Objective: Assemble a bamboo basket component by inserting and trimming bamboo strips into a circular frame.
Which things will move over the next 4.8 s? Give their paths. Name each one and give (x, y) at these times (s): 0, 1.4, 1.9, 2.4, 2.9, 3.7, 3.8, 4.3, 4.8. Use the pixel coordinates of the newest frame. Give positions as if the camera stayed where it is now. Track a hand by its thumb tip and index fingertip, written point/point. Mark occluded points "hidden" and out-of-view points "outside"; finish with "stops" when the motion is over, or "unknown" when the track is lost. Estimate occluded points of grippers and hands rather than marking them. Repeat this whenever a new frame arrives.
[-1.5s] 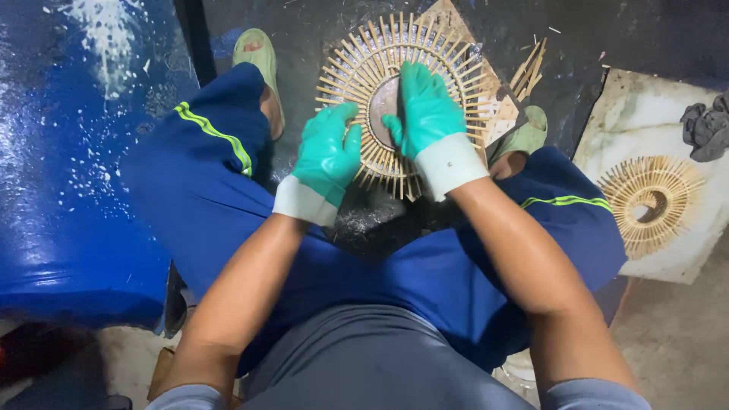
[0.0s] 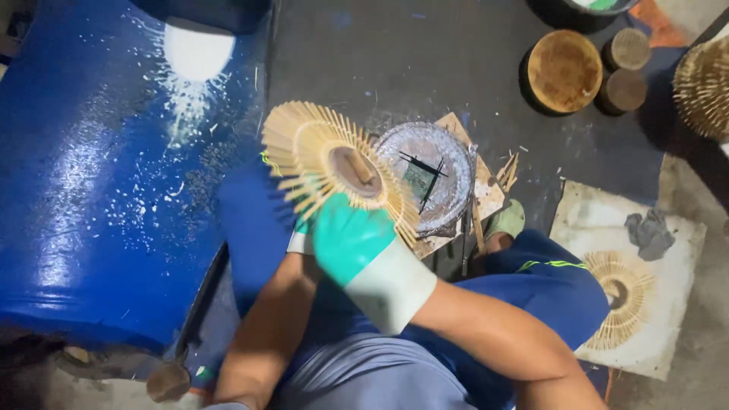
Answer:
round spoked bamboo frame: (342, 173) (397, 151) (576, 151) (536, 156) (476, 183) (446, 166) (445, 165) (442, 165) (437, 167)
round wooden disc with handle: (354, 171) (381, 178) (423, 190) (425, 185) stops
left hand: (329, 124)/(352, 131) (339, 137)/(385, 145) (435, 210)/(426, 164) (434, 196)/(431, 158) (364, 143)/(396, 149) (371, 166)/(380, 156) (369, 167)/(379, 157) (366, 167)/(375, 156) (363, 170)/(368, 161)
right hand: (345, 246)/(338, 215) (436, 231)/(438, 189) (620, 221)/(609, 208) (599, 216)/(582, 204) (525, 220)/(525, 212) (529, 195)/(512, 188) (523, 196)/(506, 189) (515, 199)/(502, 191) (509, 199)/(496, 194)

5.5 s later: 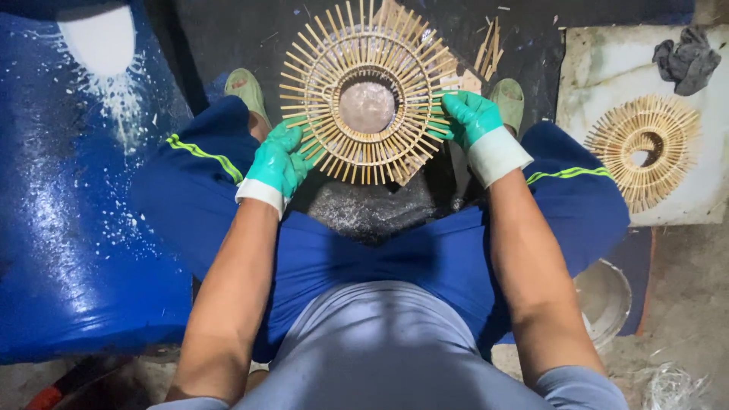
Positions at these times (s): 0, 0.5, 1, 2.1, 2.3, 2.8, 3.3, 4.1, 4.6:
round spoked bamboo frame: (369, 93) (380, 80) (377, 78) outside outside (359, 96) (365, 104) (365, 99) (367, 95)
round wooden disc with handle: (367, 107) (367, 107) (367, 107) (373, 96) (365, 100) (348, 102) (348, 102) (361, 94) (382, 94)
long dark metal shears: (448, 163) (448, 163) (448, 163) (448, 163) (448, 163) (448, 163) (448, 163) (443, 138) (440, 126)
left hand: (298, 129)/(307, 115) (304, 117)/(312, 103) (302, 117)/(309, 102) (352, 75)/(352, 72) (343, 80)/(334, 76) (272, 79)/(290, 70) (290, 110)/(289, 98) (382, 138)/(379, 74) (379, 131)/(391, 84)
right hand: (450, 100)/(442, 97) (467, 91)/(455, 86) (464, 88)/(452, 83) (639, 82)/(636, 63) (619, 72)/(618, 52) (387, 169)/(365, 144) (431, 118)/(457, 92) (420, 110)/(440, 110) (433, 145)/(453, 137)

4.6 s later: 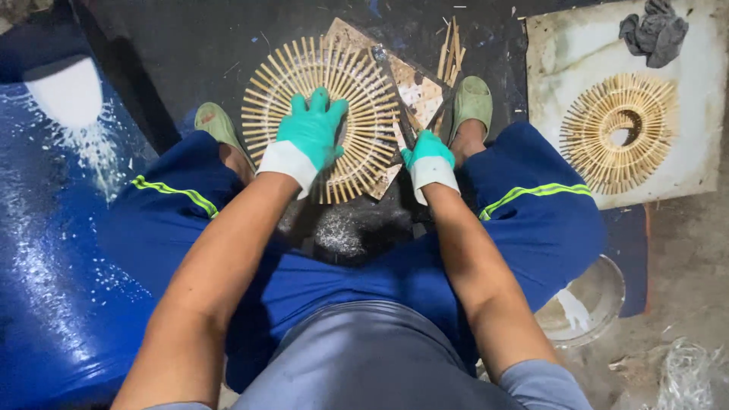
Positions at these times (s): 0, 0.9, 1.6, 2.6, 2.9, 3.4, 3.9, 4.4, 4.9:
round wooden disc with handle: (322, 125) hidden hidden (328, 138) (325, 144) (322, 144) (322, 145) (319, 144) (314, 140)
long dark metal shears: (408, 134) (421, 109) (460, 170) (426, 224) (428, 222) (430, 222) (428, 220) stops
right hand: (403, 154)/(423, 143) (416, 137)/(416, 129) (451, 192)/(433, 178) (431, 200)/(410, 204) stops

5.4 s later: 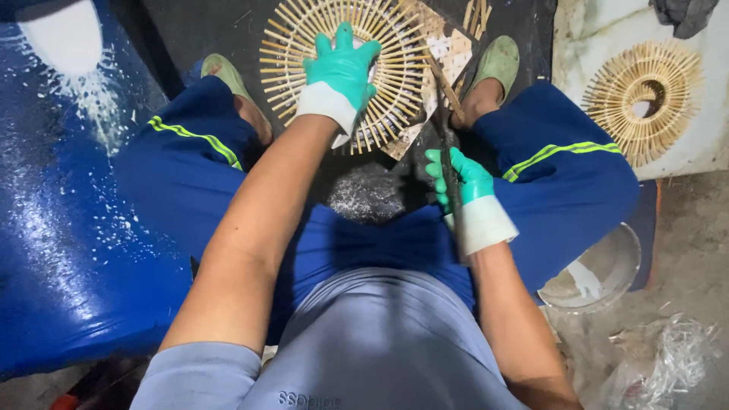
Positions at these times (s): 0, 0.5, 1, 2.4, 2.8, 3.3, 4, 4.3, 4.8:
left hand: (369, 93)/(376, 52) (362, 96)/(370, 42) (366, 95)/(376, 54) (360, 93)/(373, 41) (370, 93)/(378, 45) (362, 90)/(371, 38) (368, 94)/(372, 36) (375, 95)/(378, 47) (370, 94)/(370, 31)

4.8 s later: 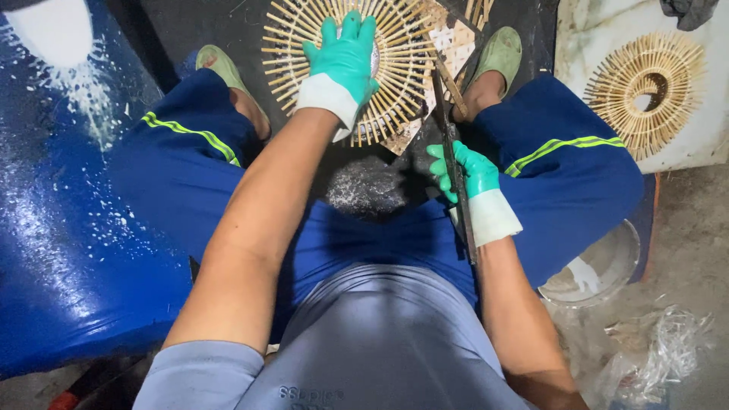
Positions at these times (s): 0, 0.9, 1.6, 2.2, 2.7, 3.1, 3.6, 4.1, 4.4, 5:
left hand: (372, 88)/(372, 23) (369, 87)/(374, 22) (371, 88)/(383, 43) (375, 90)/(378, 31) (377, 89)/(383, 37) (372, 92)/(374, 25) (375, 85)/(381, 38) (370, 91)/(374, 25) (374, 90)/(379, 41) (367, 93)/(375, 30)

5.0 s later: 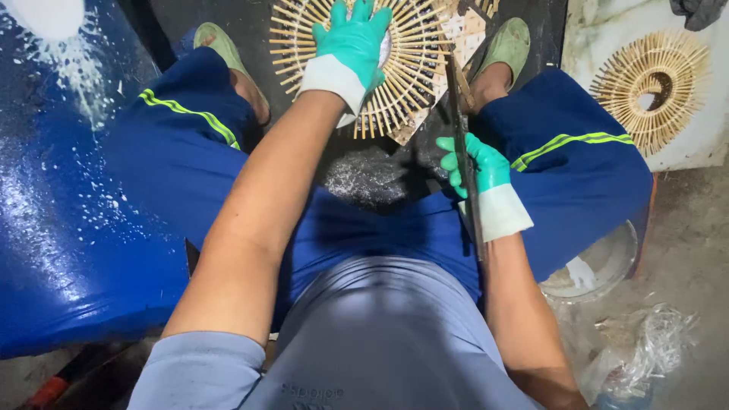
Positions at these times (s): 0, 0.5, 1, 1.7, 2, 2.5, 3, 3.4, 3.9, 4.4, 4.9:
left hand: (376, 79)/(388, 13) (379, 69)/(390, 26) (379, 74)/(390, 10) (374, 79)/(383, 9) (373, 79)/(384, 13) (376, 76)/(386, 12) (372, 76)/(377, 13) (364, 72)/(366, 4) (365, 74)/(369, 8) (364, 69)/(376, 16) (376, 71)/(379, 8)

